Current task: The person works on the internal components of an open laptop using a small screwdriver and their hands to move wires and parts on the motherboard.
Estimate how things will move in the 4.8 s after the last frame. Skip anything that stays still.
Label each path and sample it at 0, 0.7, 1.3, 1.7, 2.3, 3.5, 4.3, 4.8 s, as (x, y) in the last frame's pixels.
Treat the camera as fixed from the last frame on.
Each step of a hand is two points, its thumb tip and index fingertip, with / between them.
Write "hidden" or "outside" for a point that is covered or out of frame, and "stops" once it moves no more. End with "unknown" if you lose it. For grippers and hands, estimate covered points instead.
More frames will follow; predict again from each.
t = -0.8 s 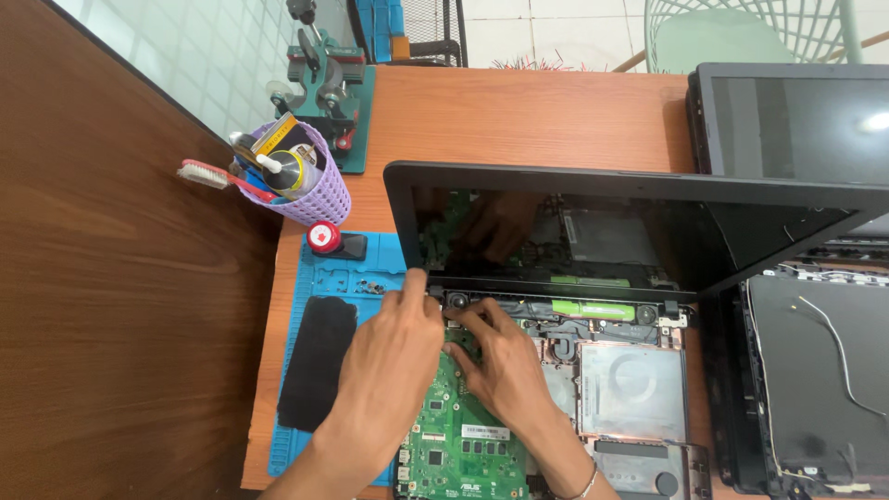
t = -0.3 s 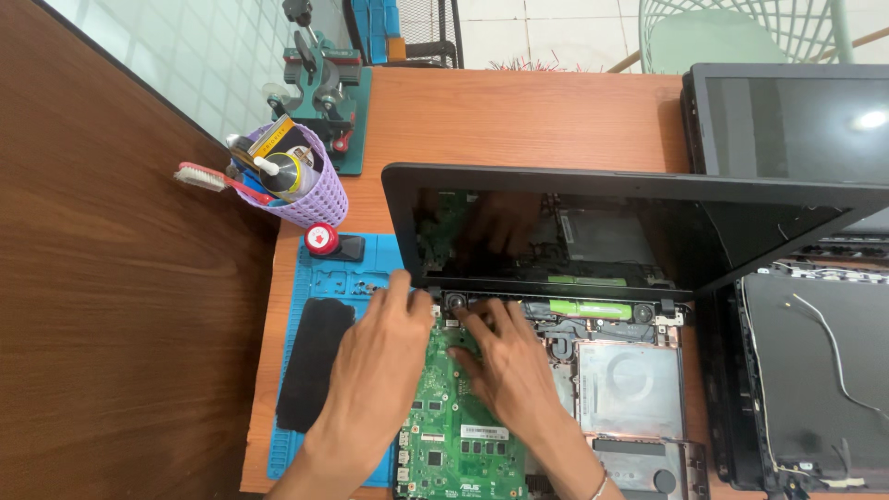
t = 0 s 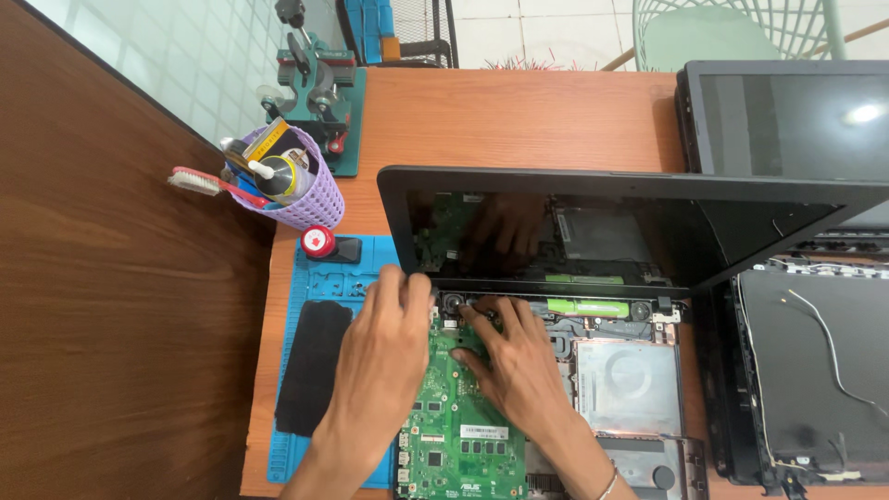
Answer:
left hand: (420, 311)/(419, 295) (405, 338)/(421, 286) (418, 344)/(435, 290) (418, 339)/(437, 278) (407, 337)/(417, 298) (409, 344)/(425, 316) (403, 342)/(407, 318) (400, 336)/(398, 316)

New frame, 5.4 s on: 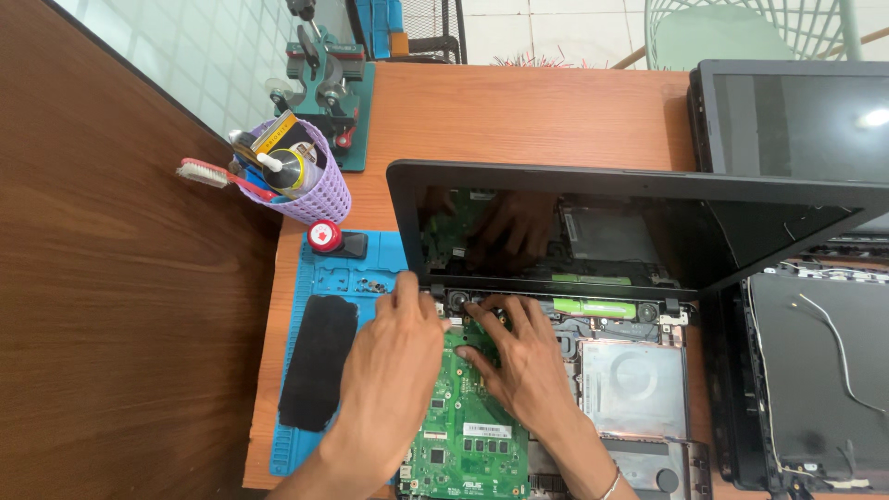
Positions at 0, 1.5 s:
left hand: (438, 326)/(413, 314) (402, 333)/(402, 311)

